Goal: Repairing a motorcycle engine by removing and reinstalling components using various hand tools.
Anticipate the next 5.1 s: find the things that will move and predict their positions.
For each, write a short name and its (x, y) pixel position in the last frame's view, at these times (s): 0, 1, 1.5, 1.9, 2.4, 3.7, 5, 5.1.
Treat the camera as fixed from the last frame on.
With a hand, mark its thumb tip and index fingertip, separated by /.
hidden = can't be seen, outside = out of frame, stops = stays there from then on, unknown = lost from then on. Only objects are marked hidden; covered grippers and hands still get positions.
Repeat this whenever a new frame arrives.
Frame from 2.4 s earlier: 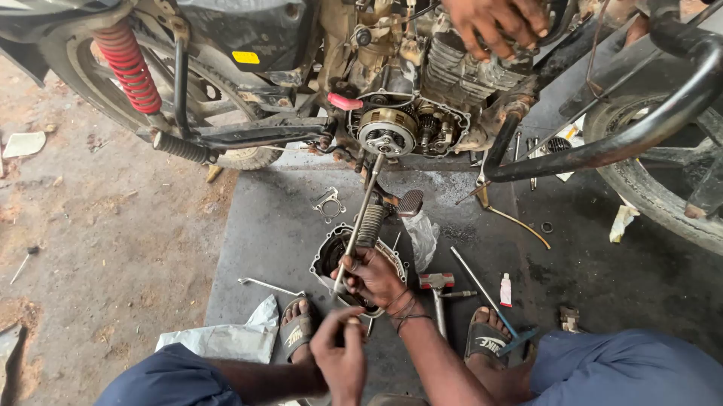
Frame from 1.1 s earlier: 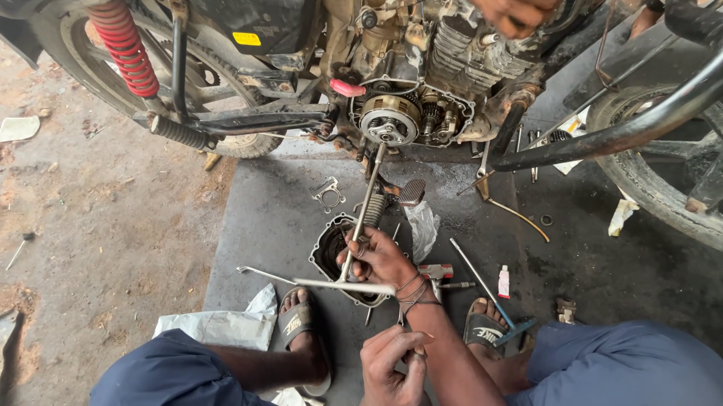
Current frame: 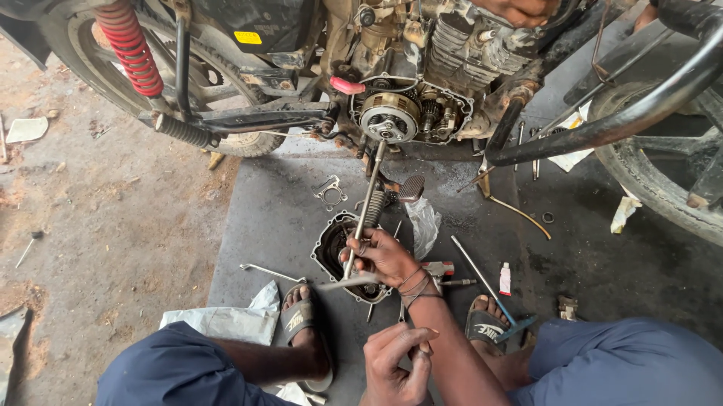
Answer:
silver T-handle socket wrench: (363, 214) (361, 218) (368, 210) (371, 210) (370, 206) (368, 205) (379, 206) (375, 206)
left hand: (419, 351)/(432, 333) (406, 330)/(409, 316) (356, 299)/(345, 280) (357, 302)/(348, 278) (357, 300)/(338, 274) (351, 283)/(343, 269) (314, 298)/(306, 280) (373, 314)/(364, 275)
right hand: (353, 242)/(351, 243) (353, 243)/(349, 243) (350, 243)/(352, 246) (354, 240)/(353, 243) (353, 239)/(348, 241) (356, 240)/(346, 232) (364, 231)/(365, 229) (361, 229)/(361, 225)

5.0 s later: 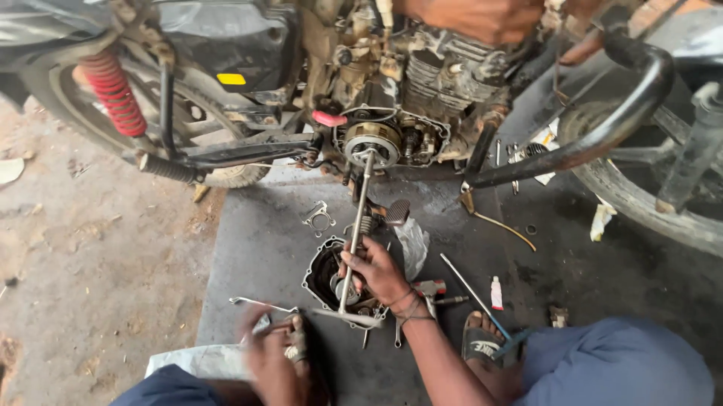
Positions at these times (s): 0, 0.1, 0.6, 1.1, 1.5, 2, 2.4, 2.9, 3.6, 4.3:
silver T-handle socket wrench: (357, 230) (353, 231) (343, 235) (347, 232) (342, 235) stops
left hand: (299, 327)/(290, 309) (359, 338)/(347, 299) (337, 312)/(343, 303) (334, 305)/(336, 301) (339, 308)/(336, 303) (349, 309)/(341, 301) (338, 302)/(333, 303) (330, 311)/(333, 305) (323, 320)/(314, 293) (323, 333)/(324, 287)
right hand: (345, 255)/(345, 253) (341, 254)/(341, 250) (339, 250)/(328, 252) (343, 245)/(328, 242) (341, 247)/(326, 241) (346, 246)/(328, 242) (342, 254)/(328, 268) (333, 266)/(329, 269) (332, 259)/(329, 263) (332, 262)/(332, 253)

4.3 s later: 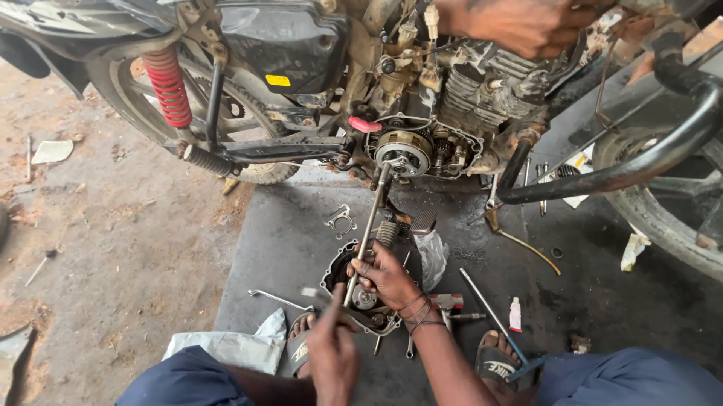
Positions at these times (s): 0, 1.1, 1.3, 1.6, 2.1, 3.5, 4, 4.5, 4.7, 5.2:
silver T-handle socket wrench: (366, 235) (370, 239) (366, 243) (371, 240) (389, 247) (382, 241) (386, 241) (384, 242) (382, 242) (401, 241)
left hand: (341, 331)/(346, 286) (320, 323)/(317, 295) (403, 341)/(398, 334) (342, 316)/(340, 301) (372, 316)/(369, 301) (348, 304)/(364, 296) (348, 322)/(339, 294) (397, 328)/(398, 309) (343, 305)/(342, 289) (376, 321)/(374, 310)
right hand: (355, 263)/(356, 254) (365, 260)/(362, 235) (362, 262)/(361, 235) (367, 258)/(362, 236) (389, 253)/(382, 238) (373, 277)/(364, 280) (377, 266)/(370, 267) (373, 258)/(371, 265) (371, 257)/(369, 263) (390, 251)/(385, 260)

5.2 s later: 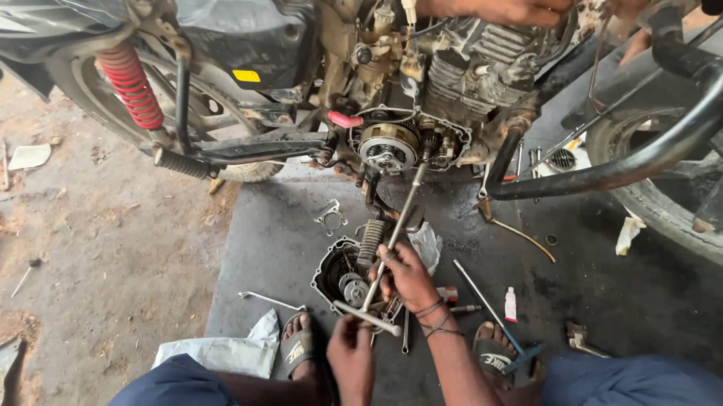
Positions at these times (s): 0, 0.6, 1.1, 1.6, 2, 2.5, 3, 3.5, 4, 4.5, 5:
silver T-handle socket wrench: (394, 237) (385, 241) (381, 236) (380, 235) (380, 235) (375, 241) (371, 239) (380, 246) (380, 234) stops
left hand: (372, 322)/(371, 310) (346, 321)/(365, 318) (349, 311)/(364, 311) (338, 320)/(322, 299) (336, 311)/(313, 288) (319, 315)/(328, 294) (335, 321)/(330, 301) (353, 338)/(360, 328) (362, 344)/(372, 309) (343, 310)/(330, 279) (359, 318)/(354, 301)
right hand: (383, 248)/(378, 257) (380, 249)/(373, 260) (377, 258)/(363, 267) (368, 271)/(363, 277) (366, 267)/(362, 275) (367, 261)/(365, 267) (365, 256)/(362, 252) (378, 254)/(372, 237) (377, 244)/(370, 221) (372, 250)/(363, 228) (374, 241)/(361, 230)

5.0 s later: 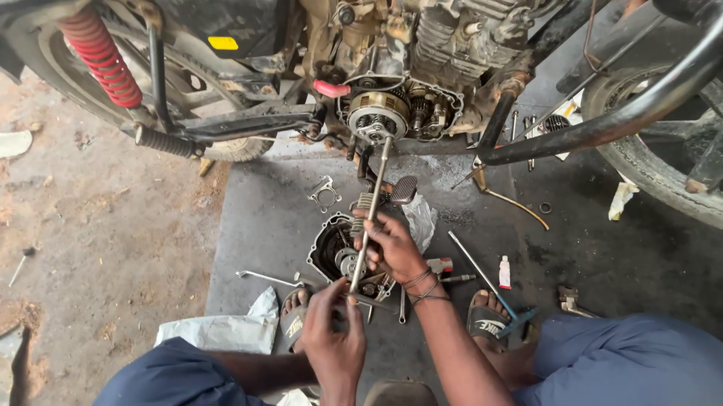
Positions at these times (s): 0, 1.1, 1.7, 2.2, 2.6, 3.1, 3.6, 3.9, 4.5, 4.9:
left hand: (353, 301)/(347, 284) (361, 318)/(367, 291) (360, 303)/(347, 272) (340, 300)/(322, 271) (344, 311)/(331, 283) (401, 344)/(400, 324) (383, 309)/(383, 320) (371, 310)/(366, 330) (356, 302)/(348, 296) (356, 305)/(351, 293)
right hand: (367, 224)/(354, 213) (366, 239)/(349, 226) (375, 237)/(362, 212) (375, 235)/(365, 200) (374, 234)/(364, 198) (376, 232)/(369, 195) (363, 232)/(362, 201) (354, 234)/(352, 202) (363, 226)/(356, 198) (364, 225)/(355, 196)

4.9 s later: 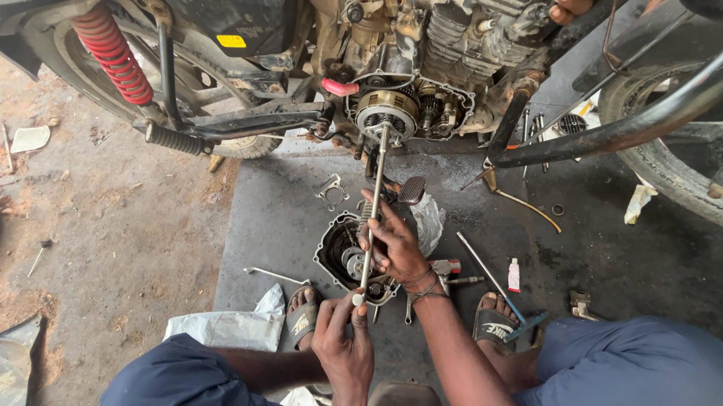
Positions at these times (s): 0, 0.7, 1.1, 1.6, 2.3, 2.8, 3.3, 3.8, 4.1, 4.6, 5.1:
left hand: (362, 302)/(357, 289) (323, 289)/(344, 287) (379, 319)/(379, 273) (328, 311)/(322, 273) (331, 310)/(328, 273) (345, 309)/(336, 280) (351, 309)/(336, 276) (366, 309)/(341, 269) (369, 308)/(343, 270) (373, 306)/(349, 264) (345, 308)/(325, 277)
right hand: (372, 221)/(363, 192) (361, 248)/(349, 247) (369, 238)/(365, 236) (371, 236)/(361, 222) (365, 238)/(355, 206) (360, 237)/(351, 205) (364, 239)/(359, 204) (369, 236)/(360, 202) (371, 236)/(360, 202) (378, 232)/(363, 199) (372, 249)/(360, 249)

